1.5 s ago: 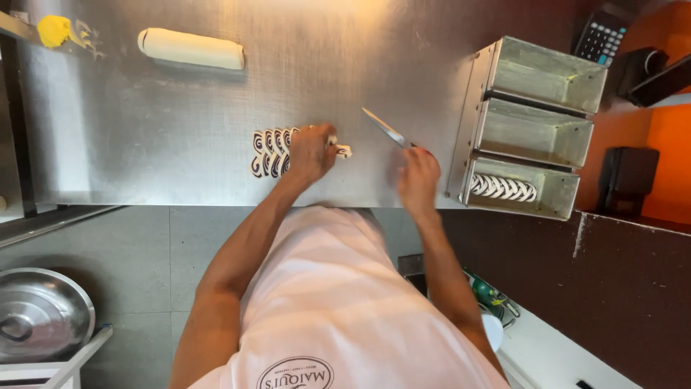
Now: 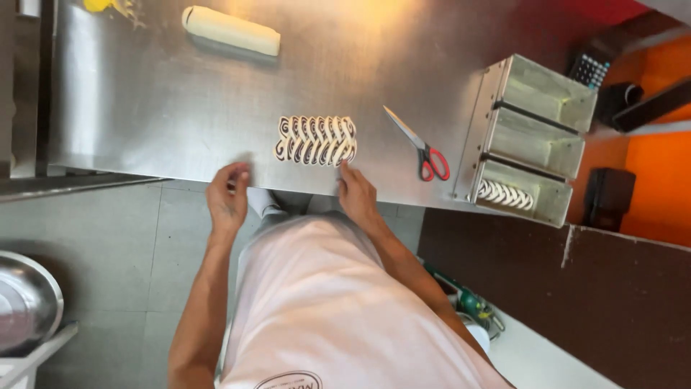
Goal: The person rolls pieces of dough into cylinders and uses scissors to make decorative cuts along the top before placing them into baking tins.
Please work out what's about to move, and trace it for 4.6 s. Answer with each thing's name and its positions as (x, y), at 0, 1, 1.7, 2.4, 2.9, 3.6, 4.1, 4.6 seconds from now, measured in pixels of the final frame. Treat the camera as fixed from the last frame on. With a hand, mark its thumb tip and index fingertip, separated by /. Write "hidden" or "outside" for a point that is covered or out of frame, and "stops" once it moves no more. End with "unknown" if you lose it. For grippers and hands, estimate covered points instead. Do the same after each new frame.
left hand: (245, 174)/(244, 166) (284, 200)/(284, 188) (318, 184)/(322, 163) (279, 170)/(283, 154) (293, 190)/(296, 177) (325, 198)/(332, 174) (272, 184)/(278, 165) (222, 165)/(225, 154)
right hand: (342, 182)/(341, 165) (321, 174)/(341, 143) (326, 179)/(324, 162) (287, 174)/(283, 157) (298, 193)/(296, 175) (339, 192)/(333, 178) (286, 182)/(279, 165) (299, 86)/(298, 60)

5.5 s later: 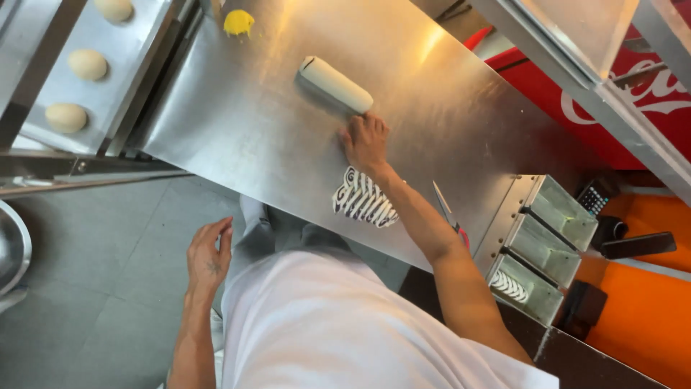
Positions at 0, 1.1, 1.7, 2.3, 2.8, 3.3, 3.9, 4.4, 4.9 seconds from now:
left hand: (230, 228)/(231, 220) (303, 241)/(300, 231) (385, 187)/(390, 172) (393, 191)/(396, 175) (395, 189)/(401, 171) (389, 191)/(396, 177) (359, 178)/(365, 168) (367, 190)/(380, 166) (377, 197)/(379, 176)
right hand: (340, 133)/(352, 125) (382, 142)/(394, 123) (407, 171)/(406, 166) (403, 181)/(404, 174) (399, 186)/(399, 177) (393, 190)/(397, 180) (364, 177)/(370, 164) (373, 181)/(381, 169) (383, 183)/(392, 173)

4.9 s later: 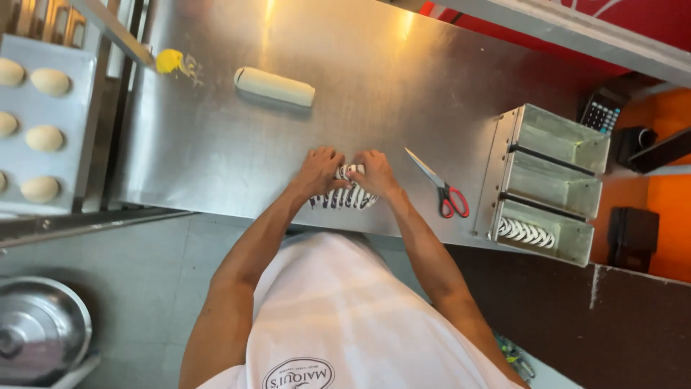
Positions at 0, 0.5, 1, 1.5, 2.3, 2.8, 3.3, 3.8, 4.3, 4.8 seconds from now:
chocolate-swirled cut dough: (343, 187) (343, 184) (349, 186) (350, 192) (350, 190) (348, 193) (350, 185) (350, 164) (357, 141) (358, 149)
left hand: (346, 187)/(340, 165) (345, 186)/(343, 164) (347, 187)/(345, 167) (348, 186)/(345, 174) (348, 181)/(346, 173) (353, 193)/(345, 180) (348, 207)/(346, 163) (348, 179)/(345, 134) (357, 152)/(357, 113) (354, 166)/(353, 133)
right hand: (348, 171)/(355, 159) (340, 174)/(349, 163) (347, 181)/(359, 167) (347, 180)/(355, 172) (347, 178)/(351, 171) (347, 179)/(356, 181) (348, 206)/(362, 166) (350, 180)/(362, 141) (358, 153)/(366, 117) (363, 165)/(371, 133)

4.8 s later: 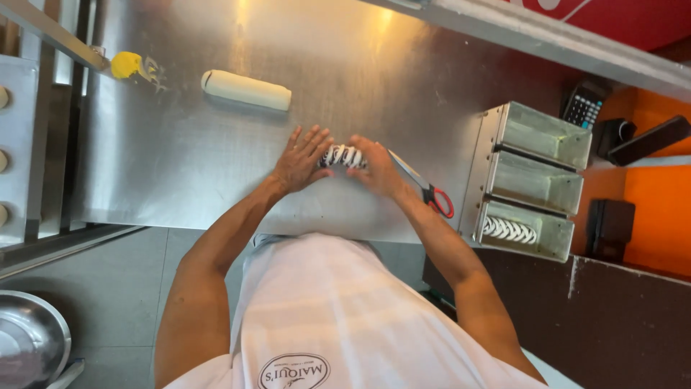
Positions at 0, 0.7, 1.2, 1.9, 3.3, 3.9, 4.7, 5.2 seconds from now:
chocolate-swirled cut dough: (339, 157) (332, 149) (336, 147) (337, 148) (331, 152) (334, 173) (338, 209) (337, 209)
left hand: (335, 176)/(333, 141) (369, 164)/(379, 149) (367, 161)/(374, 148) (373, 159)/(374, 156) (328, 165)/(333, 131) (319, 184)/(325, 165) (304, 222)/(283, 194) (301, 227)/(288, 187)
right hand: (345, 175)/(351, 141) (373, 173)/(378, 168) (377, 158)/(380, 156) (380, 157)/(380, 158) (339, 165)/(337, 133) (345, 180)/(342, 162) (361, 225)/(385, 195) (373, 229)/(375, 193)

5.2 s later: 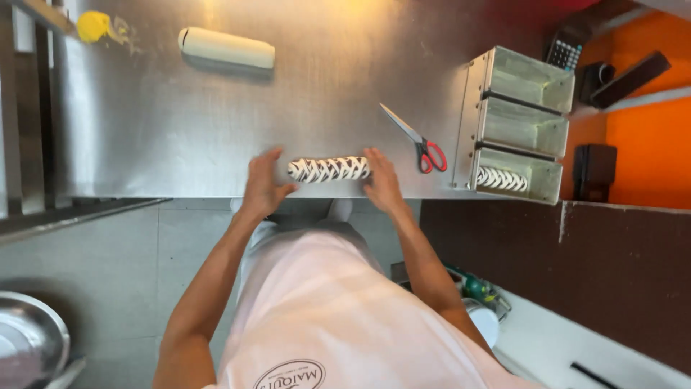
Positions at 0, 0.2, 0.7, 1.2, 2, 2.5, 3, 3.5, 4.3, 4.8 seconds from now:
chocolate-swirled cut dough: (329, 170) (342, 172) (356, 163) (351, 141) (351, 164) (342, 158) (340, 159) (345, 157) (353, 136) (351, 155)
left hand: (295, 190)/(279, 150) (324, 184)/(328, 157) (351, 192)/(349, 167) (346, 156)/(339, 128) (337, 176)/(325, 144) (330, 179)/(319, 147) (300, 164)/(291, 137) (312, 173)/(295, 141) (342, 135)/(334, 109) (326, 176)/(328, 134)
right hand: (368, 188)/(367, 151) (363, 180)/(351, 162) (356, 192)/(361, 165) (343, 156)/(345, 128) (359, 178)/(367, 150) (346, 180)/(351, 145) (371, 180)/(380, 144) (365, 183)/(382, 142) (354, 140)/(361, 117) (364, 174)/(370, 138)

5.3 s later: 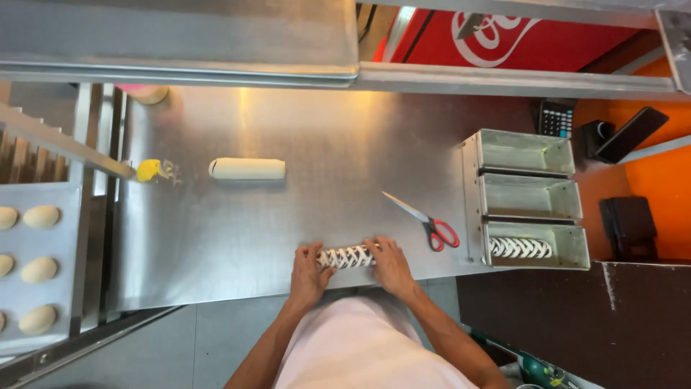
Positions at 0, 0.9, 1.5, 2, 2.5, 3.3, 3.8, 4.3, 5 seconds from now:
chocolate-swirled cut dough: (347, 257) (465, 217) (540, 202) (554, 188) (527, 196) (534, 195) (521, 203) stops
left hand: (333, 272)/(321, 246) (438, 229)/(440, 209) (515, 215)/(509, 198) (512, 196)/(508, 173) (496, 198)/(500, 181) (514, 200)/(517, 192) (464, 221)/(453, 202) (414, 230)/(405, 208) (364, 208)/(362, 189)
right hand: (377, 268)/(366, 243) (476, 229)/(471, 210) (552, 213)/(545, 197) (582, 203)/(574, 188) (553, 208)/(549, 206) (553, 205)/(547, 194) (543, 208)/(539, 202) (506, 211)/(506, 197) (492, 202)/(491, 201)

